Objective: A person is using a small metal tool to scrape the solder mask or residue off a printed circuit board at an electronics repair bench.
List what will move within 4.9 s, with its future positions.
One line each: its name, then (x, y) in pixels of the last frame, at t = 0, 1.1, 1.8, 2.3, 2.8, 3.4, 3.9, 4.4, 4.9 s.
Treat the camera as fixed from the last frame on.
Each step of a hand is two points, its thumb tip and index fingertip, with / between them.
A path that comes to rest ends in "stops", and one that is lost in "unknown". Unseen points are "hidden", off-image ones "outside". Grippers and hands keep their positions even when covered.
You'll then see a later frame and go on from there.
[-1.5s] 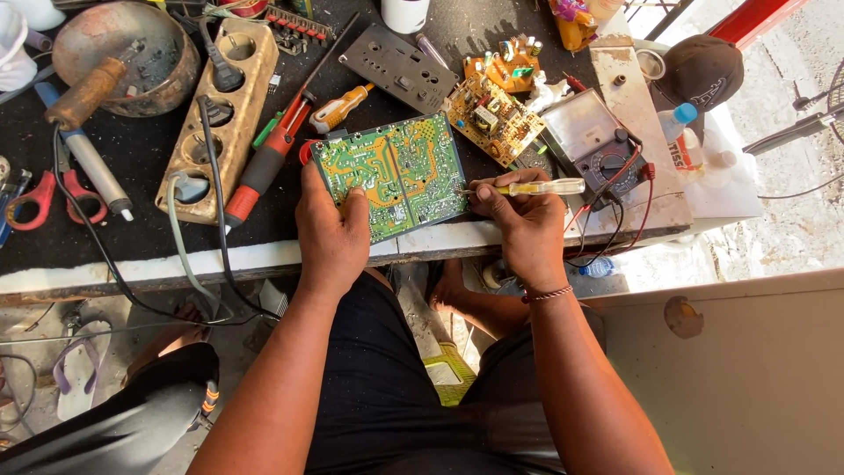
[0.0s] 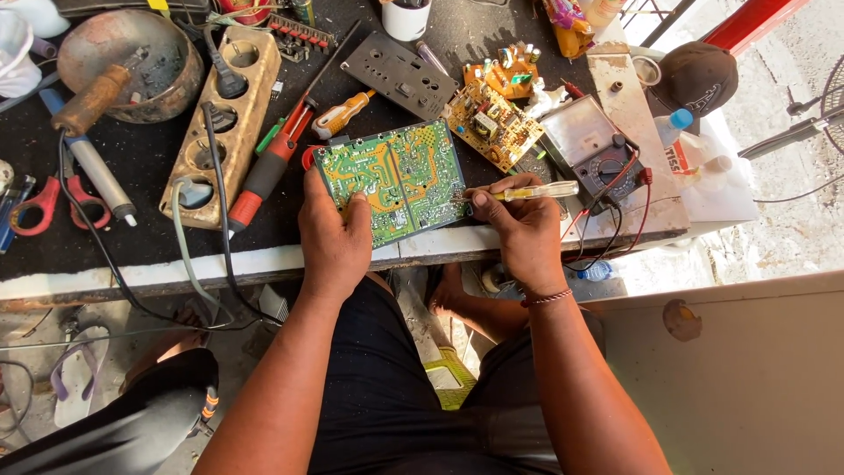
clear yellowish-handled screwdriver: (525, 193) (516, 197) (511, 198) (516, 195) (519, 193) (515, 193) (514, 196) (506, 198) (516, 195)
left hand: (350, 196)/(337, 166) (363, 195)/(313, 156) (429, 222)/(423, 176) (427, 226)/(431, 178) stops

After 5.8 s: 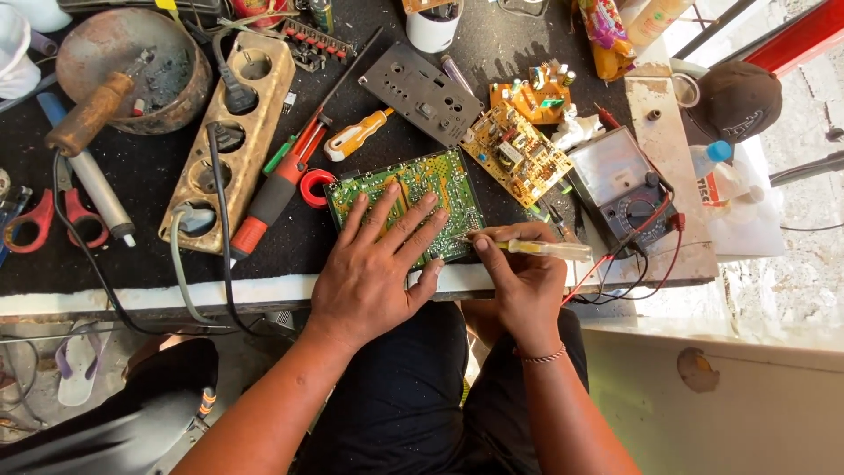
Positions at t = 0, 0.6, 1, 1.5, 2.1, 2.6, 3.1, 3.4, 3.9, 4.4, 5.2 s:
clear yellowish-handled screwdriver: (530, 247) (545, 241) (543, 233) (542, 224) (541, 223) (541, 225) (533, 229) (539, 226) (528, 233) (536, 226) (537, 234)
left hand: (438, 263)/(447, 210) (438, 261)/(449, 209) (438, 257)/(447, 209) (441, 260)/(446, 223) (439, 257)/(444, 227) (437, 259)/(444, 227) (438, 259)/(445, 226) (438, 259)/(447, 232) stops
right hand: (477, 239)/(494, 240) (493, 234)/(507, 235) (495, 227)/(509, 230) (492, 226)/(507, 224) (490, 228)/(504, 223) (491, 228)/(506, 226) (479, 232)/(497, 230) (489, 227)/(506, 226) (477, 236)/(495, 233) (485, 227)/(502, 227) (484, 239)/(503, 236)

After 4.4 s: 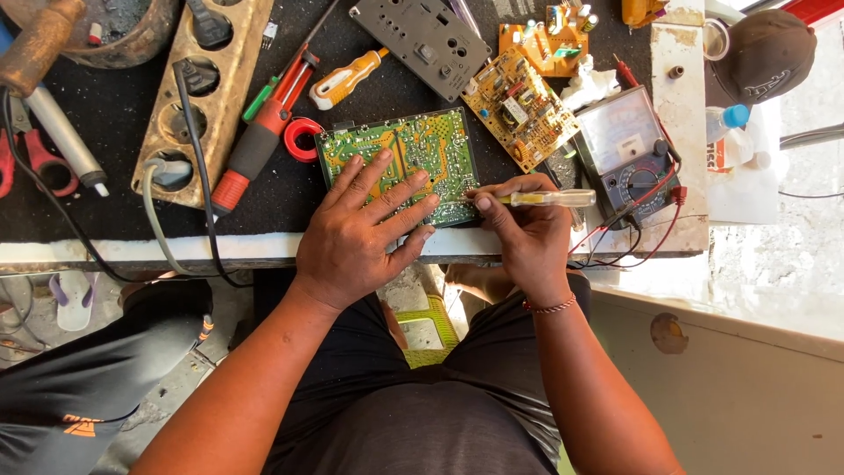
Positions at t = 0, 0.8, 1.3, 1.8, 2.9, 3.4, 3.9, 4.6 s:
clear yellowish-handled screwdriver: (533, 198) (533, 206) (540, 202) (542, 205) (527, 204) (518, 224) (526, 212) (523, 212)
left hand: (430, 224)/(439, 199) (431, 224)/(440, 199) (431, 224)/(440, 199) (431, 224)/(440, 199) (428, 226)/(433, 206) (397, 244)/(401, 226) (414, 235)/(394, 171) (413, 231)/(394, 170)
right hand: (479, 196)/(497, 195) (478, 208)/(497, 205) (487, 200)/(503, 201) (490, 201)/(506, 200) (474, 204)/(490, 200) (462, 212)/(482, 209) (476, 213)/(492, 210) (468, 211)/(485, 209)

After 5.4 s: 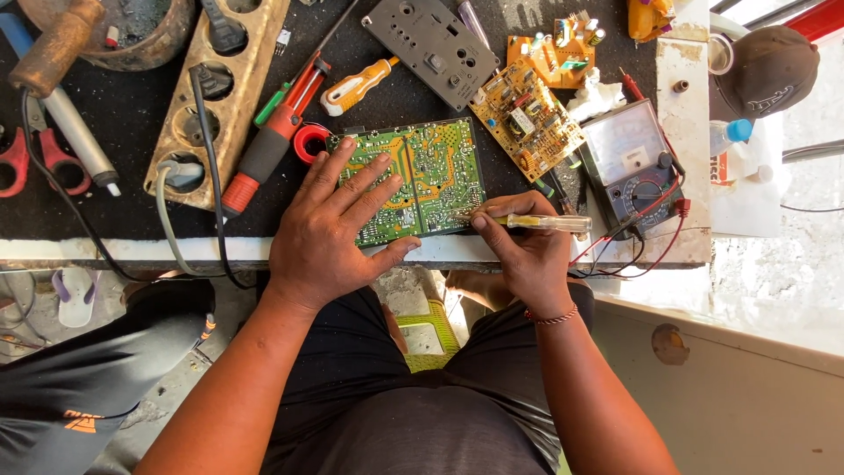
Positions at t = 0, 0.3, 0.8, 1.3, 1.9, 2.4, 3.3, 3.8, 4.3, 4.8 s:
clear yellowish-handled screwdriver: (530, 220) (531, 219) (527, 222) (527, 223) (525, 221) (528, 221) (541, 218) (536, 240) (529, 245) (543, 222)
right hand: (477, 216)/(496, 220) (479, 213)/(495, 217) (475, 219)/(490, 220) (473, 220)/(491, 220) (472, 221)/(487, 218) (477, 222)/(491, 218) (491, 213)/(508, 215) (498, 209)/(503, 198) (492, 225)/(488, 219) (493, 223)/(498, 213)

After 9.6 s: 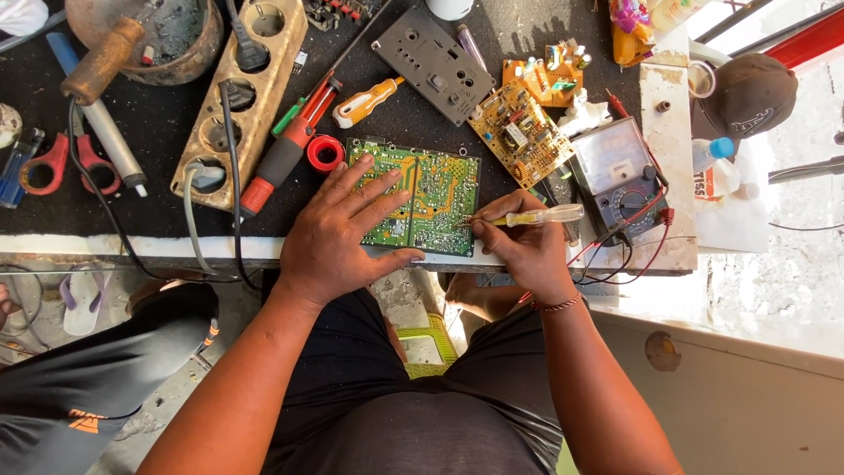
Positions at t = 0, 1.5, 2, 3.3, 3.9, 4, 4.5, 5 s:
right hand: (476, 225)/(488, 221) (481, 221)/(494, 217) (480, 221)/(495, 217) (486, 212)/(501, 209) (491, 200)/(500, 196) (492, 198)/(499, 194) (488, 196)/(495, 193) (492, 199)/(500, 198)

